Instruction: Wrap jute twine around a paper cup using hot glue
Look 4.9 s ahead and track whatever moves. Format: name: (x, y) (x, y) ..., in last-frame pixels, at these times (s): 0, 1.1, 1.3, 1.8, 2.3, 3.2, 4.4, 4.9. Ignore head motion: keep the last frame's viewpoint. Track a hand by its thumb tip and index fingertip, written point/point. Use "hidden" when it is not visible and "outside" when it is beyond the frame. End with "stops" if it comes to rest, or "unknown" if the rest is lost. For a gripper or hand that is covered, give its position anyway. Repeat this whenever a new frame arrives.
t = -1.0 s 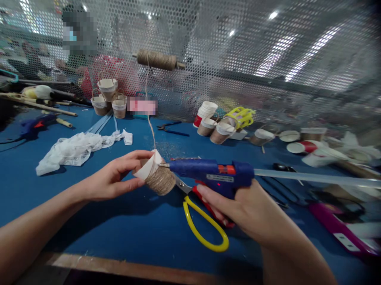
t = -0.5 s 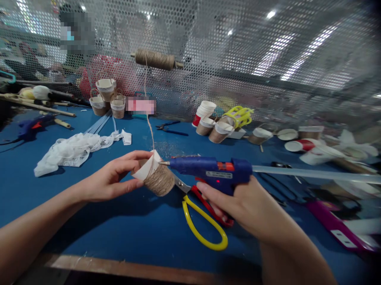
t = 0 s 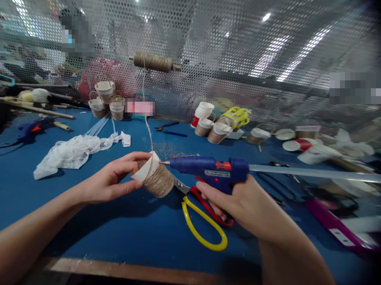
twine-wrapped paper cup: (155, 176) (155, 175) (156, 176) (152, 170) (153, 175) (161, 189) (162, 186) (157, 183)
blue hot glue gun: (211, 170) (210, 162) (206, 154) (189, 149) (189, 151) (185, 157) stops
strand of jute twine: (146, 121) (146, 121) (146, 121) (146, 121) (146, 121) (168, 118) (161, 119) (158, 117)
left hand: (141, 182)/(134, 187) (142, 182)/(134, 186) (142, 182)/(135, 187) (141, 176)/(140, 180) (144, 182)/(140, 188) (149, 195)/(148, 200) (147, 193)/(142, 198) (153, 195)/(151, 186)
right hand: (196, 182)/(220, 210) (195, 176)/(211, 195) (194, 167)/(194, 171) (185, 152)/(185, 152) (154, 137)/(147, 148) (172, 162)/(173, 161) (167, 160)/(168, 168) (165, 163)/(167, 169)

